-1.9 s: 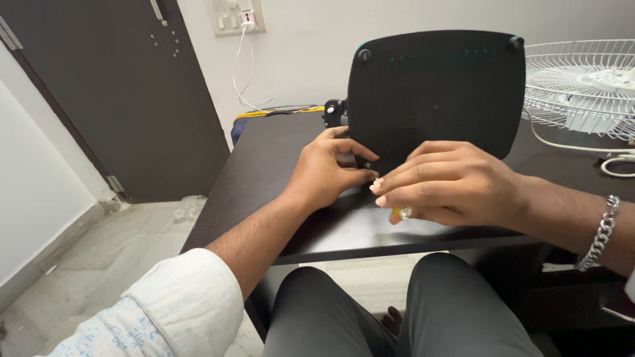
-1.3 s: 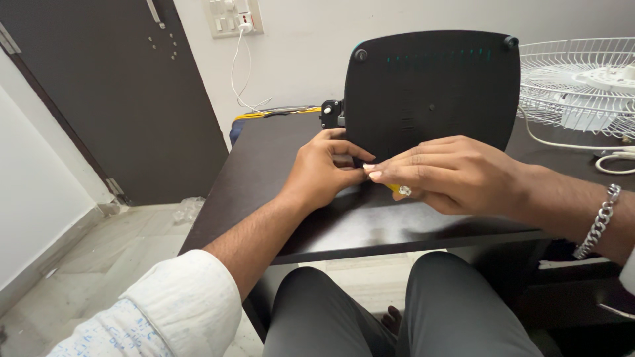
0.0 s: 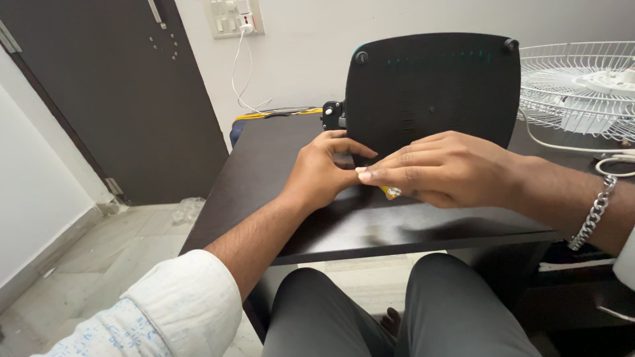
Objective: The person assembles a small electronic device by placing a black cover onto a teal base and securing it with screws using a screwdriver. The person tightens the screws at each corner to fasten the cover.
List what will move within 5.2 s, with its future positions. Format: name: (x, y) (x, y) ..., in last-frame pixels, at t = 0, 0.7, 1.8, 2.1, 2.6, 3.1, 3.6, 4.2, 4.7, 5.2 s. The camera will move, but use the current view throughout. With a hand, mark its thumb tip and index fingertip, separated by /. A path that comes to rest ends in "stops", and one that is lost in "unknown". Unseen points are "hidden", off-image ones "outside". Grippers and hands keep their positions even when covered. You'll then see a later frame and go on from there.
black-covered teal fan base: (433, 106) (429, 107) (426, 104) (427, 105) (429, 106) (428, 108) (430, 106) (421, 104) (425, 104) (420, 108)
yellow screwdriver: (388, 190) hidden hidden (365, 193) hidden hidden hidden (375, 196) (432, 172) (582, 104)
left hand: (367, 172)/(369, 153) (364, 175)/(365, 155) (360, 173)/(361, 162) (362, 173)/(359, 161) (362, 173)/(366, 157) (363, 173)/(366, 156) (363, 173)/(364, 162) (358, 171)/(364, 158) (365, 177)/(364, 158) (353, 176)/(352, 161)
right hand: (406, 183)/(369, 175) (386, 195)/(359, 199) (378, 199)/(360, 191) (367, 195)/(354, 182) (384, 183)/(354, 185) (384, 196)/(371, 193) (366, 206)/(352, 199) (379, 197)/(371, 190) (430, 186)/(424, 162) (546, 109)/(556, 116)

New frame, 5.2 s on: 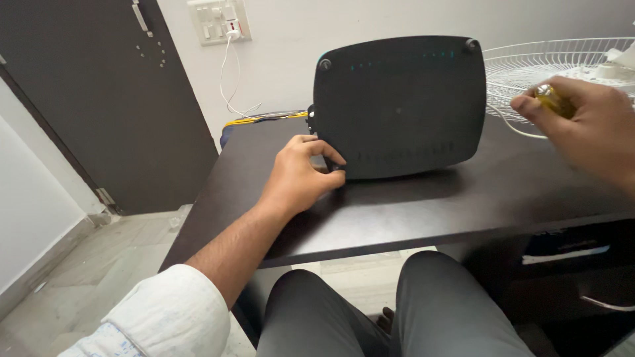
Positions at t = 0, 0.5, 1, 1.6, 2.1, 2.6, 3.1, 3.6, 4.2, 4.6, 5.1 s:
yellow screwdriver: (554, 101) (607, 118) (594, 128) (576, 133) (498, 146) (488, 147) (478, 144) (481, 145) (484, 147) (486, 147) (479, 145)
small black rubber foot with screw: hidden hidden (552, 152) (561, 149) (470, 157) (460, 153) stops
left hand: (338, 178)/(336, 163) (304, 116)/(286, 112) (410, 108)/(393, 98) (469, 128)/(451, 112) (446, 78)/(455, 13) (447, 77)/(441, 32) stops
right hand: (520, 106)/(531, 113) (579, 140)/(584, 134) (566, 147)/(589, 136) (562, 153)/(572, 133) (478, 163)/(477, 163) (467, 159)/(464, 160) (461, 150)/(473, 133) (470, 154)/(465, 145) (465, 158)/(469, 145) (462, 159)/(469, 150) (465, 153)/(463, 138)

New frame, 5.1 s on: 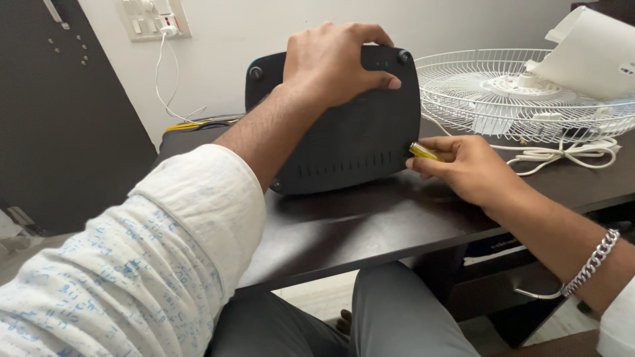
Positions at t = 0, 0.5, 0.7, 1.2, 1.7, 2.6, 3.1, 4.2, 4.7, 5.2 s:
yellow screwdriver: (427, 154) (428, 154) (431, 155) (448, 146) (475, 144) (455, 181) (454, 181) (447, 182) (444, 185) (442, 185)
left hand: (395, 89)/(382, 43) (392, 90)/(381, 46) (392, 88)/(381, 47) (390, 85)/(383, 27) (413, 190)/(418, 148) (405, 175)/(404, 162) (405, 173)/(403, 161) (405, 172)/(404, 164) stops
right hand: (414, 163)/(412, 147) (411, 168)/(411, 159) (409, 166)/(411, 154) (429, 154)/(429, 141) (463, 135)/(456, 143) (438, 178)/(457, 173) (439, 176)/(456, 175) (438, 191)/(448, 169) (429, 192)/(441, 176) (421, 193)/(438, 170)

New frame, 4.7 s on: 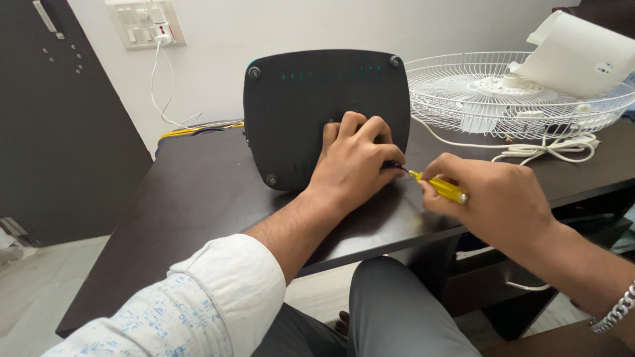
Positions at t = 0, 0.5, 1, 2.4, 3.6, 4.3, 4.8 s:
yellow screwdriver: (435, 184) (432, 184) (422, 183) (423, 175) (416, 169) (424, 172) (429, 165)
left hand: (399, 177)/(398, 165) (399, 174)/(398, 167) (397, 171)/(399, 165) (401, 173)/(405, 154) (365, 51)/(349, 25) (361, 63)/(324, 58) (361, 61)/(323, 58)
right hand: (420, 191)/(432, 176) (412, 193)/(428, 170) (454, 214)/(433, 207) (441, 203)/(431, 189) (449, 203)/(425, 180) (451, 207)/(430, 184) (451, 194)/(429, 176)

